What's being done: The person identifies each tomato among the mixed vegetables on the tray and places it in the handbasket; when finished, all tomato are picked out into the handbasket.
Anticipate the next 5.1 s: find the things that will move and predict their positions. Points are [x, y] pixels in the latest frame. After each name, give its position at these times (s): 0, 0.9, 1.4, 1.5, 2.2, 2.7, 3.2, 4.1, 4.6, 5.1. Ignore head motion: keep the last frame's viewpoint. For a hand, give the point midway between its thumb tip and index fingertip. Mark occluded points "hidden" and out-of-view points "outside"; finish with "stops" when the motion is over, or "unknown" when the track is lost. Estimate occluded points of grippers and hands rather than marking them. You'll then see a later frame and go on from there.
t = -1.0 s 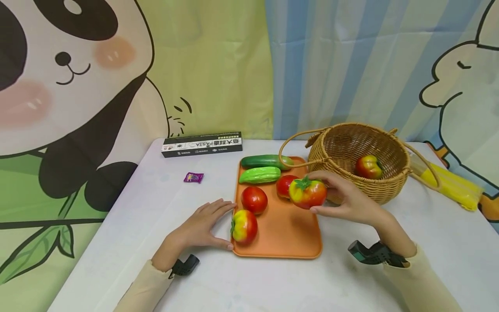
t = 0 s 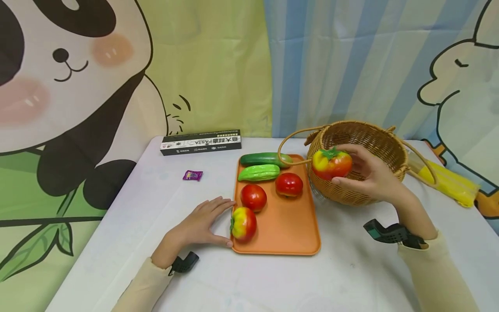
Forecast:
red and yellow tomato with green stem: [332, 164] [349, 149] [348, 149] [347, 149] [342, 153] [339, 154] [342, 158] stops
right hand: [335, 167] [354, 151] [351, 149] [350, 149] [343, 152] [339, 153] [339, 154] stops

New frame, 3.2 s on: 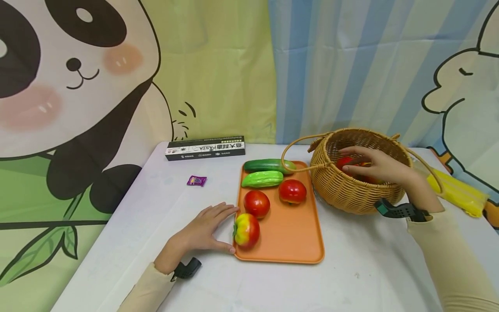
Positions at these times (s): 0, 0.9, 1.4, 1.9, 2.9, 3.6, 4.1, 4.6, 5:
right hand: [342, 161] [341, 160] [340, 162] [341, 164] [317, 183] [300, 197] [295, 196] [289, 199] [287, 201]

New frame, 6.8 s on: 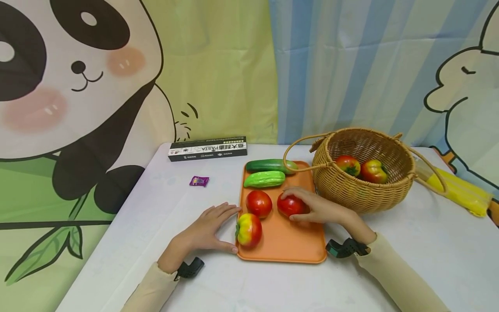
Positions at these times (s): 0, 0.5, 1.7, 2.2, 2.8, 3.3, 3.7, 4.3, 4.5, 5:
red tomato: [292, 205] [294, 208] [298, 205] [299, 205] [301, 199] [305, 196] [310, 191] [326, 178] [332, 174] [341, 164]
right hand: [284, 210] [285, 215] [288, 209] [288, 209] [291, 203] [295, 200] [300, 196] [316, 182] [322, 177] [333, 165]

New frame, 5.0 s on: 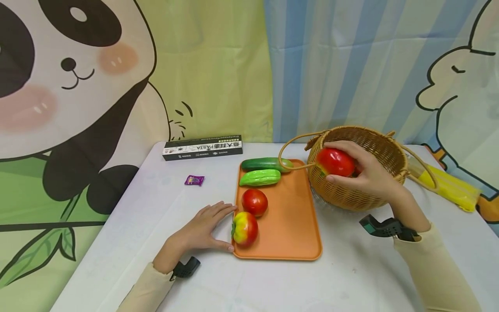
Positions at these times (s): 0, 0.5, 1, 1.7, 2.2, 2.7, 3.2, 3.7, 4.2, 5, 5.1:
red tomato: [336, 162] [345, 157] [349, 152] [345, 156] [342, 159] [337, 162] hidden hidden hidden hidden hidden
right hand: [328, 164] [338, 157] [342, 151] [337, 154] [336, 158] [335, 158] [335, 160] [335, 159] [335, 158] [336, 162] [335, 164]

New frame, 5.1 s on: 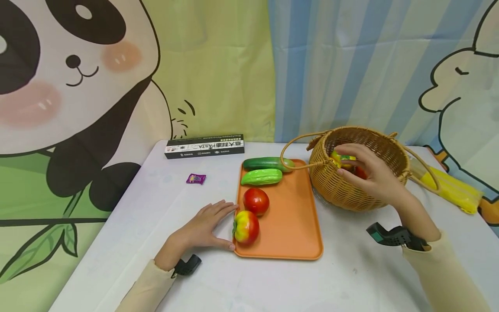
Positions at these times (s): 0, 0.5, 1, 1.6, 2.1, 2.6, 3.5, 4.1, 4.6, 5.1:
red tomato: [256, 201] [256, 201] [256, 201] [256, 201] [256, 201] [256, 201] [270, 211] [280, 214] [283, 212] [287, 204]
right hand: [337, 164] [320, 177] [303, 189] [282, 198] [265, 204] [256, 207] [264, 218] [272, 220] [276, 215] [281, 208]

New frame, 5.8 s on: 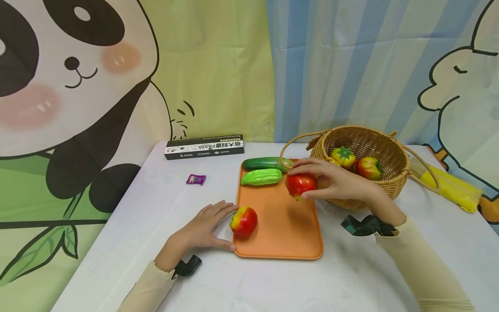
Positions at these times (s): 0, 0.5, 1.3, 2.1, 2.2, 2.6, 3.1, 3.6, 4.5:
red tomato: [301, 185] [318, 171] [330, 152] [345, 152] [346, 153] [347, 157] [345, 162] [338, 164] hidden
right hand: [295, 188] [312, 174] [328, 154] [342, 152] [344, 152] [343, 156] [341, 160] stops

